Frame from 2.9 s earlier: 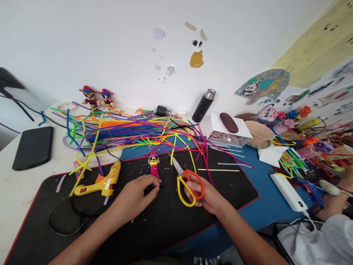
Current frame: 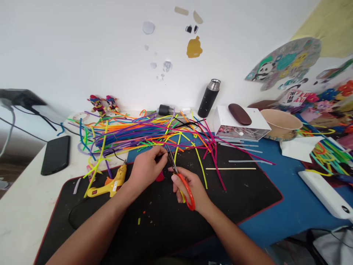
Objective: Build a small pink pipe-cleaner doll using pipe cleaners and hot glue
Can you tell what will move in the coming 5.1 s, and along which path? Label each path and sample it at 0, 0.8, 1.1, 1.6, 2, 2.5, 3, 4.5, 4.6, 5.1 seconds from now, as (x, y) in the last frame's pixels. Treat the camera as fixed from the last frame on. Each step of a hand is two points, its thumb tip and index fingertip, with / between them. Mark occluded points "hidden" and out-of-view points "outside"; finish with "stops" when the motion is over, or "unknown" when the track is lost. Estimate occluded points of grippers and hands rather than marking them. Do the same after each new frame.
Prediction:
black pipe cleaner: (162, 154) (161, 153) (108, 174) (109, 174) (110, 178) (159, 153) (160, 153) (112, 188) (112, 188) (115, 182)
left hand: (166, 155)/(166, 157) (166, 151)/(165, 153) (164, 151)/(164, 153) (164, 151)/(164, 153) (166, 152)/(166, 152) (165, 152)/(166, 152) (166, 152)/(167, 152) (171, 160)/(172, 161) stops
right hand: (171, 175)/(166, 170) (168, 174)/(166, 167) (168, 175)/(165, 167) (168, 174)/(165, 167) (169, 173)/(165, 167) (168, 174)/(164, 168) (168, 173)/(165, 168) (172, 180)/(169, 179) (174, 182)/(170, 179) (175, 181)/(171, 181)

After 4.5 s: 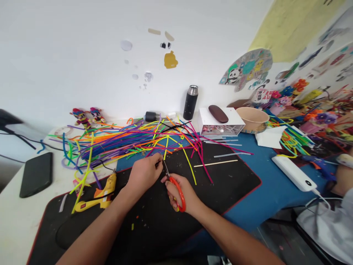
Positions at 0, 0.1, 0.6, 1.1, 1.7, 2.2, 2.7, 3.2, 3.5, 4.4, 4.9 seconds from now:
red and yellow handled scissors: (170, 180) (171, 179) (172, 180) (174, 179) (181, 165) (183, 157) (182, 158) (182, 158) (182, 158) (178, 161) (173, 171)
black pipe cleaner: (103, 197) (102, 197) (105, 191) (102, 197) (100, 197) (162, 162) (164, 163) (165, 162) (165, 162) (149, 162) (162, 174)
left hand: (160, 162)/(161, 164) (160, 162)/(162, 164) (163, 163)/(163, 166) (159, 161)/(158, 163) (159, 163)/(159, 164) (163, 165)/(162, 162) (164, 165)/(162, 163) (164, 164)/(163, 163) (162, 163)/(160, 164) (154, 163)/(157, 163) (160, 177)/(161, 160)
right hand: (162, 181)/(160, 180) (163, 181)/(160, 181) (165, 181)/(162, 182) (173, 177)/(163, 180) (186, 160)/(171, 163) (185, 154)/(174, 156) (184, 155)/(173, 156) (183, 155)/(172, 157) (183, 155)/(173, 157) (179, 161)/(170, 162) (167, 174)/(165, 173)

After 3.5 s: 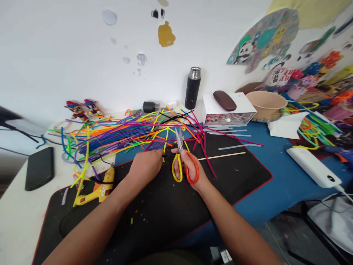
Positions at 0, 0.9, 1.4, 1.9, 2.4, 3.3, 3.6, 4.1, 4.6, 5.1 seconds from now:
red and yellow handled scissors: (181, 152) (177, 155) (172, 167) (171, 170) (174, 171) (181, 169) (182, 172) (185, 170) stops
black pipe cleaner: (164, 155) (145, 157) (161, 168) (164, 173) (159, 175) (160, 165) (102, 200) (99, 203) (98, 201) (99, 205)
left hand: (161, 157)/(160, 157) (149, 158)/(155, 157) (157, 172)/(159, 154) (160, 179)/(164, 160) (159, 177)/(164, 176) (159, 165)/(158, 168) (159, 162)/(158, 167) stops
right hand: (182, 149)/(172, 151) (177, 155)/(168, 156) (164, 170)/(163, 168) (162, 173)/(164, 174) (165, 172)/(166, 173) (174, 173)/(172, 172) (178, 174)/(172, 176) (182, 171)/(175, 174) stops

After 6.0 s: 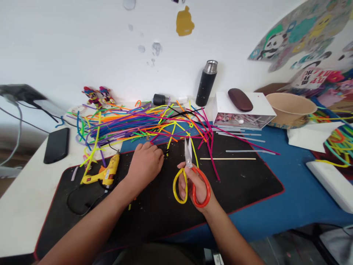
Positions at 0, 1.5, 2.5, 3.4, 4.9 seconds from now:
red and yellow handled scissors: (189, 166) (190, 165) (178, 171) (179, 160) (186, 157)
black pipe cleaner: (103, 186) (107, 183) (167, 176) (153, 169) (151, 128)
left hand: (162, 154)/(160, 159) (163, 159)/(163, 162) (164, 177)/(162, 180) (150, 172)/(152, 173) (151, 130)/(147, 129)
right hand: (186, 167)/(179, 167) (186, 166)/(179, 167) (189, 170)/(166, 170) (174, 158)/(169, 162) (178, 154)/(174, 156)

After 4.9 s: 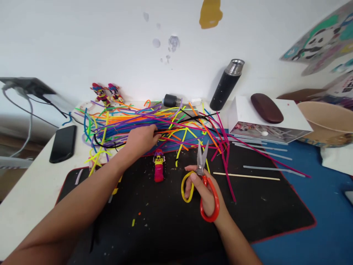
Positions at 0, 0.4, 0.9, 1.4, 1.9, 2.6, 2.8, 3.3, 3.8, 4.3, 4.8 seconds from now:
black pipe cleaner: (161, 132) (148, 126) (159, 125) (170, 119) (156, 115) (166, 91) (164, 94) (162, 99) (164, 102) (162, 99) (157, 88)
bunch of black pipe cleaners: (190, 119) (190, 119) (190, 119) (188, 119) (192, 117) (211, 86) (222, 62) (197, 111) (198, 117) (202, 116) (204, 99)
orange pipe cleaner: hidden hidden hidden hidden hidden hidden hidden (214, 138) (214, 138) (210, 123) (218, 94)
left hand: (160, 135)/(155, 133) (154, 127)/(151, 129) (160, 123)/(155, 129) (173, 123)/(168, 122) (191, 120)/(188, 119) (213, 89)/(206, 91) (226, 67)/(215, 73) (195, 112)/(191, 112) (195, 117)/(193, 117) (201, 120)/(194, 122) (205, 105)/(196, 108)

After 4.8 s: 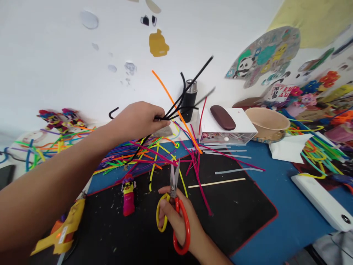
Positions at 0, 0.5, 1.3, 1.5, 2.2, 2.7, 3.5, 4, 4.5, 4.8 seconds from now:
black pipe cleaner: (113, 113) (114, 128) (115, 156) (143, 172) (135, 161) (117, 194) (152, 183) (156, 182) (100, 207) (103, 201)
bunch of black pipe cleaners: (167, 117) (172, 132) (164, 138) stops
orange pipe cleaner: (178, 112) (178, 140) stops
left hand: (168, 123)/(161, 126) (171, 136)/(167, 135) (129, 157)/(130, 161) (143, 174)/(145, 181) (145, 164)/(149, 159) (119, 202)/(132, 199) (150, 187)/(147, 185) (152, 186)/(149, 184) (151, 183)/(150, 184) (149, 185)/(151, 185)

